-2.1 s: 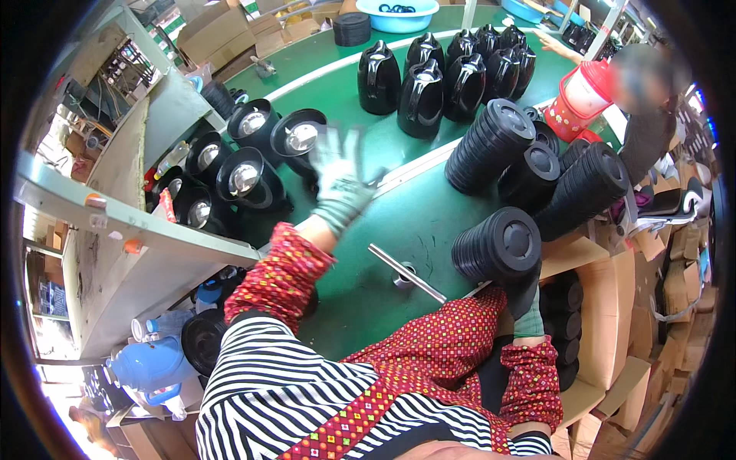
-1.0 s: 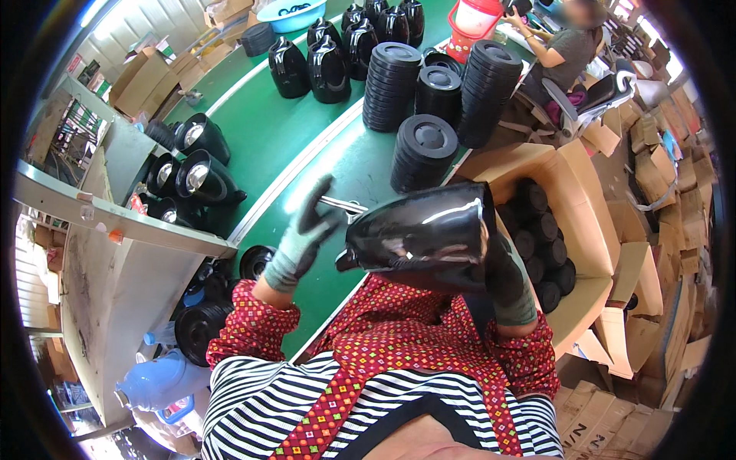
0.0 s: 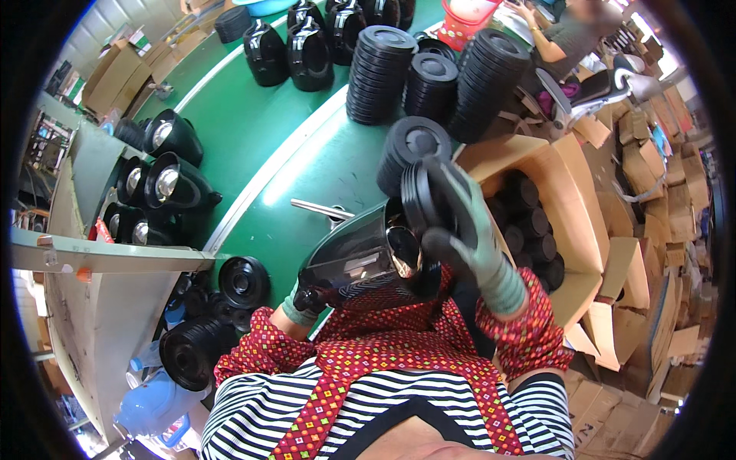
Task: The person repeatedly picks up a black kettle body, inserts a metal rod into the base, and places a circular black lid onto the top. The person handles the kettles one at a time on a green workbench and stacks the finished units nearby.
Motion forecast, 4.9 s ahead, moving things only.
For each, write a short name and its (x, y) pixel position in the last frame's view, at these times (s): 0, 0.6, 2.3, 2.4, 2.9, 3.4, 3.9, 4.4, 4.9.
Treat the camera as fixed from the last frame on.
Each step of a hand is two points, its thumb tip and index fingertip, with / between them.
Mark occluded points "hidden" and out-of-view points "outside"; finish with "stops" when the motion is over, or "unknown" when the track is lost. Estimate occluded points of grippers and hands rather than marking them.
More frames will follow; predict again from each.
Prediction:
glossy black kettle body: (366, 259) (433, 270) (450, 302) (454, 302) (438, 290) (502, 291) (458, 312) (467, 280) (467, 280)
round black plastic lid: (428, 201) (501, 270) (505, 315) (509, 313) (508, 305) (540, 255) (467, 282) (470, 295) (470, 295)
metal T-handle socket wrench: (331, 212) (331, 212) (331, 212) (331, 212) (331, 212) (331, 212) (344, 220) (513, 254) (505, 254)
left hand: (355, 247)/(377, 232) (383, 254)/(352, 192) (389, 266)/(396, 222) (393, 268)/(400, 222) (408, 274)/(429, 257) (396, 288)/(412, 239) (319, 233)/(330, 211) (501, 267)/(501, 223) (532, 326)/(552, 296)
right hand: (420, 244)/(435, 165) (506, 284)/(499, 222) (513, 323)/(515, 258) (510, 319)/(512, 261) (475, 353)/(505, 280) (540, 251)/(524, 228) (475, 272)/(463, 253) (498, 249)/(491, 224) (492, 267)/(480, 250)

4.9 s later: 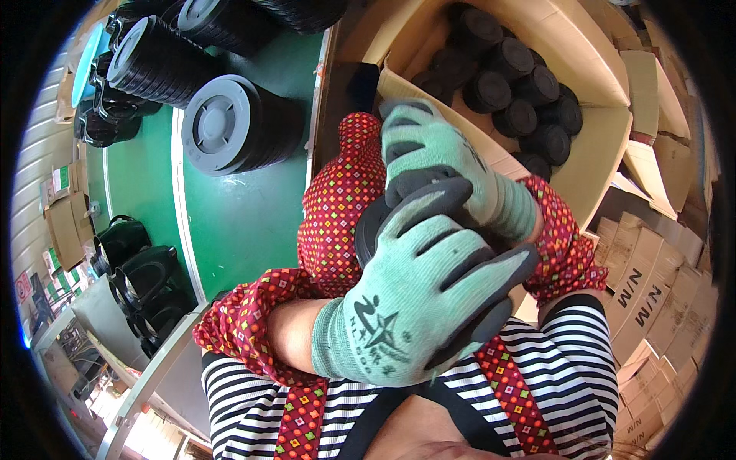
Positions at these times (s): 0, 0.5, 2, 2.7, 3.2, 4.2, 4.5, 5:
glossy black kettle body: (374, 236) (374, 236) (374, 236) (374, 236) (374, 236) (327, 244) (192, 229) (139, 119)
round black plastic lid: (375, 228) (375, 228) (375, 228) (375, 228) (375, 228) (347, 152) hidden hidden
metal T-handle socket wrench: (389, 218) (389, 213) (418, 225) (423, 213) (394, 218) (249, 264) (254, 258) (254, 258)
left hand: (481, 325)/(519, 259) (359, 260)/(374, 157) (511, 246)/(515, 209) (413, 356)/(418, 331) (379, 258)/(374, 183) (312, 326)/(253, 285) (221, 292)/(216, 271) (154, 133)/(149, 136)
right hand: (409, 213)/(387, 187) (404, 237)/(385, 181) (364, 217)/(357, 235) (431, 206)/(414, 175) (406, 152)/(402, 127) (386, 155)/(351, 143) (285, 196)/(280, 185) (308, 229)/(295, 210)

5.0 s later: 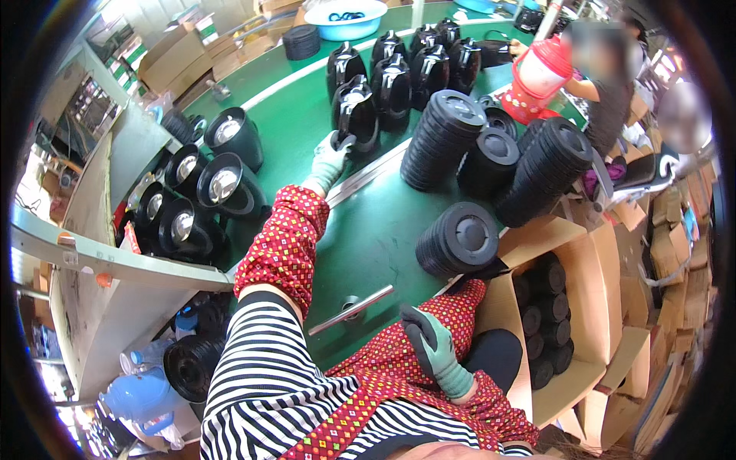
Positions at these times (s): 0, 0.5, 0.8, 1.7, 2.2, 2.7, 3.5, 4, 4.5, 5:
glossy black kettle body: (231, 187) (230, 189) (267, 201) (394, 349) (381, 324) (433, 369) (469, 378) (473, 380) (475, 390) (475, 395)
round black plastic lid: (470, 233) (470, 233) (470, 233) (470, 233) (467, 231) (500, 387) (534, 402) (529, 402) (531, 416) (517, 419)
left hand: (354, 140)/(342, 133) (245, 203)/(222, 184) (269, 226)/(258, 212) (377, 338)/(390, 288) (350, 310)/(387, 294) (411, 335)/(441, 335) (414, 359)/(426, 313) (419, 347)/(430, 309) (420, 359)/(428, 323) (425, 369)/(446, 320)
right hand: (408, 330)/(407, 310) (404, 325)/(399, 310) (407, 306)/(410, 274) (459, 361)/(430, 334) (449, 247)/(474, 199) (476, 417)/(512, 344) (524, 408)/(541, 345) (533, 385)/(526, 341) (537, 408)/(534, 366) (498, 415)/(532, 368)

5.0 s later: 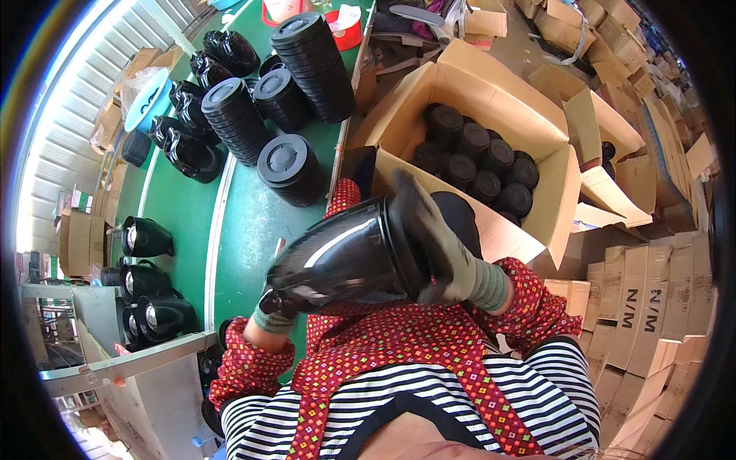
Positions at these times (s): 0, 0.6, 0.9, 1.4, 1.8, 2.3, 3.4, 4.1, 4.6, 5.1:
glossy black kettle body: (343, 256) (336, 262) (362, 240) (405, 267) (397, 265) (395, 244) stops
round black plastic lid: (405, 247) (389, 250) (425, 216) (400, 216) (389, 231) (389, 212) stops
metal T-handle socket wrench: (279, 247) (279, 247) (279, 247) (275, 275) (306, 213) (393, 149) (388, 159) (388, 194) (393, 202) (403, 187)
left hand: (315, 272)/(308, 224) (344, 268)/(352, 234) (348, 273)/(353, 237) (279, 300)/(253, 269) (293, 267)/(284, 232) (406, 221)/(414, 169) (346, 206)/(375, 232) (355, 226)/(368, 198) (373, 216)/(388, 175) (382, 234)/(393, 207)
right hand: (406, 259)/(395, 193) (401, 324)/(362, 216) (414, 212)/(402, 167) (394, 221)/(380, 217) (399, 218)/(385, 182) (387, 188)/(374, 178) (409, 230)/(396, 199) (402, 230)/(399, 186) (425, 216)/(402, 179) (353, 166)/(344, 179)

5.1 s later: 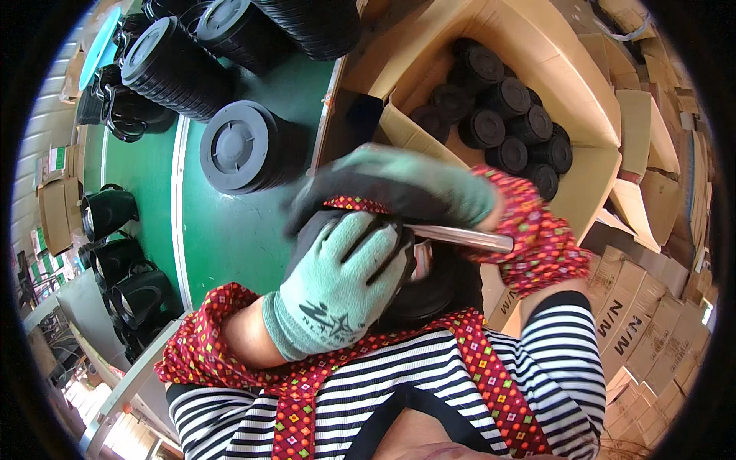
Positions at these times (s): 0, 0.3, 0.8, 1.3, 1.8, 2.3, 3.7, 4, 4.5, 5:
glossy black kettle body: (423, 297) (423, 297) (423, 297) (423, 297) (393, 304) (328, 309) hidden hidden hidden hidden
glossy black kettle body: (108, 212) (108, 212) (108, 212) (108, 212) (108, 212) (108, 212) (105, 210) (104, 228) (229, 310) (261, 301)
round black plastic lid: (425, 279) (425, 279) (425, 279) (412, 268) (399, 257) (357, 236) hidden hidden hidden hidden
metal T-handle socket wrench: (421, 238) (392, 238) (395, 227) (395, 219) (272, 246) (232, 297) (226, 349) stops
left hand: (380, 290)/(400, 256) (484, 291)/(502, 246) (471, 359)/(500, 326) (397, 314)/(411, 277) (249, 279)/(253, 255) (290, 323)/(234, 280) (119, 198)/(105, 205) (140, 230)/(121, 224) (207, 299)/(177, 271) (234, 296)/(252, 251)
right hand: (344, 204)/(328, 214) (336, 210)/(313, 210) (378, 242)/(374, 227) (413, 201)/(403, 178) (420, 274)/(405, 209) (376, 293)/(380, 201) (276, 259)/(269, 246) (236, 240)/(217, 184) (275, 298)/(257, 236) (248, 188)/(221, 139)

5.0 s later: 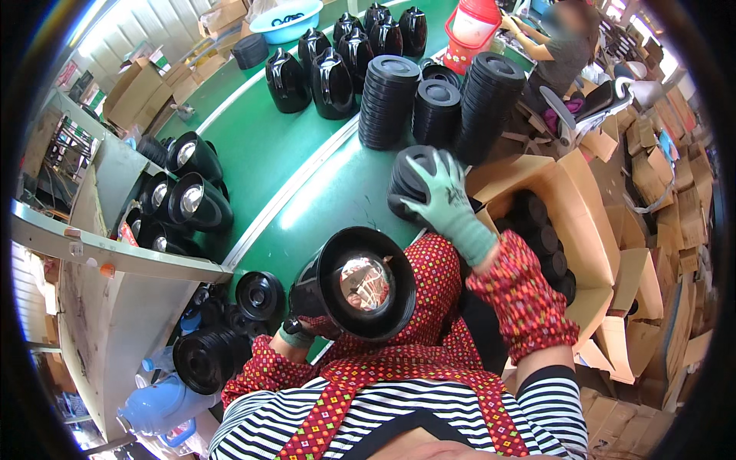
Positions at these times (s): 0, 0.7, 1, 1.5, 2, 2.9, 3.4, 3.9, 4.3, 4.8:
glossy black kettle body: (354, 285) (409, 276) (435, 279) (453, 284) (450, 306) (466, 309) (461, 287) (482, 303) (468, 317) (480, 311)
round black plastic lid: (421, 170) (471, 262) (504, 281) (518, 283) (512, 318) (528, 328) (503, 311) (520, 269) (488, 281) (491, 283)
metal T-handle socket wrench: (377, 273) (377, 273) (377, 273) (377, 273) (377, 273) (377, 273) (377, 273) (377, 273) (374, 263) (476, 227)
left hand: (322, 271)/(348, 252) (389, 288)/(408, 263) (408, 295)/(406, 252) (410, 281)/(400, 243) (407, 284)/(413, 242) (434, 292)/(452, 255) (436, 267)/(450, 236) (420, 334)/(433, 307) (346, 282)/(340, 238) (394, 263)/(394, 222)
right hand: (399, 201)/(406, 160) (456, 308)/(473, 233) (494, 311)/(500, 246) (520, 264)/(507, 237) (508, 278)/(490, 261) (514, 314)/(506, 270) (503, 289)/(492, 268) (513, 286)/(508, 254) (474, 291)/(479, 270) (490, 288)/(485, 276)

